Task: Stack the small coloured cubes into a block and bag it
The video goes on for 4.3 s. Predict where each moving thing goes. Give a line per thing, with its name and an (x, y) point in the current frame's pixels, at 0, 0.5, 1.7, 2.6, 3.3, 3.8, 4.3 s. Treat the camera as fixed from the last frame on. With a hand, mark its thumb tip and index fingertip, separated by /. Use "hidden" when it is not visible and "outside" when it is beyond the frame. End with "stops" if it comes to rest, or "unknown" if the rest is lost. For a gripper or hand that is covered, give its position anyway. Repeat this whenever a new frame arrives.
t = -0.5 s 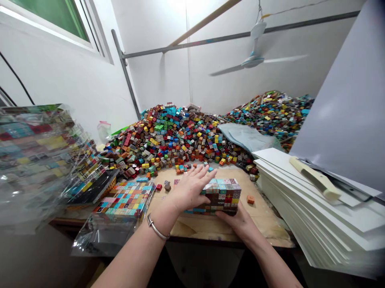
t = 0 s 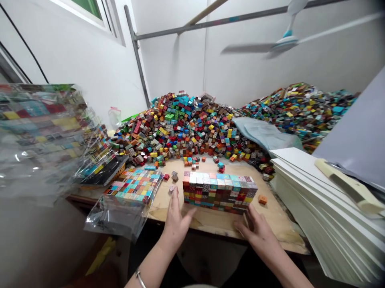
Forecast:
left hand: (191, 206)/(175, 187) (197, 196)/(178, 170) (185, 166)/(203, 174) (186, 167)/(203, 174) (186, 167)/(203, 173) (182, 165)/(200, 173) (181, 167)/(198, 175)

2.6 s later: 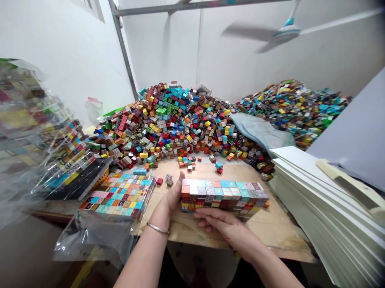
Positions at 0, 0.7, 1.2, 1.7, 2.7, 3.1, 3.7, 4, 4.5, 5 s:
left hand: (183, 171)/(202, 178) (183, 172)/(202, 177) (179, 171)/(199, 178) (177, 172)/(196, 180) (170, 171)/(197, 179) (174, 171)/(196, 184) (177, 172)/(196, 181) (172, 177)/(191, 174) (194, 217)/(191, 194) (194, 215)/(191, 196)
right hand: (206, 216)/(196, 212) (204, 215)/(196, 213) (200, 212)/(190, 206) (199, 213)/(191, 207) (199, 213)/(189, 203) (198, 208)/(188, 203) (199, 208)/(188, 203) (212, 227)/(202, 222) (251, 235)/(248, 220) (239, 225)/(236, 205)

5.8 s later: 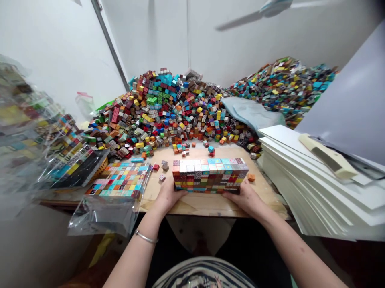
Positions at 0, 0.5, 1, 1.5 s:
left hand: (188, 192)/(185, 177) (180, 190)/(183, 179) (182, 200)/(180, 173) (183, 199)/(180, 175)
right hand: (224, 192)/(221, 182) (234, 209)/(230, 206) (215, 212)/(209, 209) (214, 212)/(207, 209)

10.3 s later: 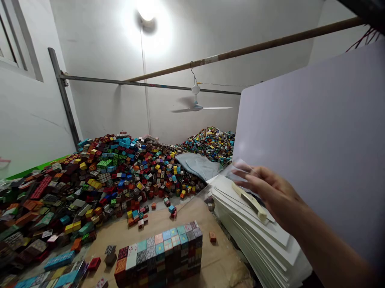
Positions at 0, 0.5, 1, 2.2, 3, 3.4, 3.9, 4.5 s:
clear plastic bag: (221, 179) (309, 231) hidden outside outside outside outside outside
right hand: (246, 174)/(252, 184) outside outside outside/(249, 274) outside outside outside unknown

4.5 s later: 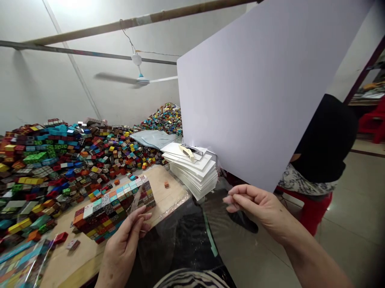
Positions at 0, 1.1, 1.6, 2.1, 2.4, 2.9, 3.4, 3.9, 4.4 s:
clear plastic bag: (192, 224) (195, 214) (219, 216) (192, 215) (185, 224) (176, 232) (185, 237) (184, 238) (186, 231)
left hand: (143, 221)/(143, 208) (149, 220)/(151, 208) (170, 221)/(167, 204) (163, 217)/(176, 215) (165, 230)/(174, 237) (171, 244)/(171, 258) (172, 251)/(175, 253) (173, 246)/(171, 258) (180, 248)/(180, 257)
right hand: (233, 192)/(229, 194) (234, 194)/(236, 202) (241, 185)/(241, 189) (176, 232)/(168, 234) (169, 258)/(167, 265) (173, 264)/(175, 263) (174, 265)/(176, 260) (175, 257)/(173, 267) (182, 257)/(180, 267)

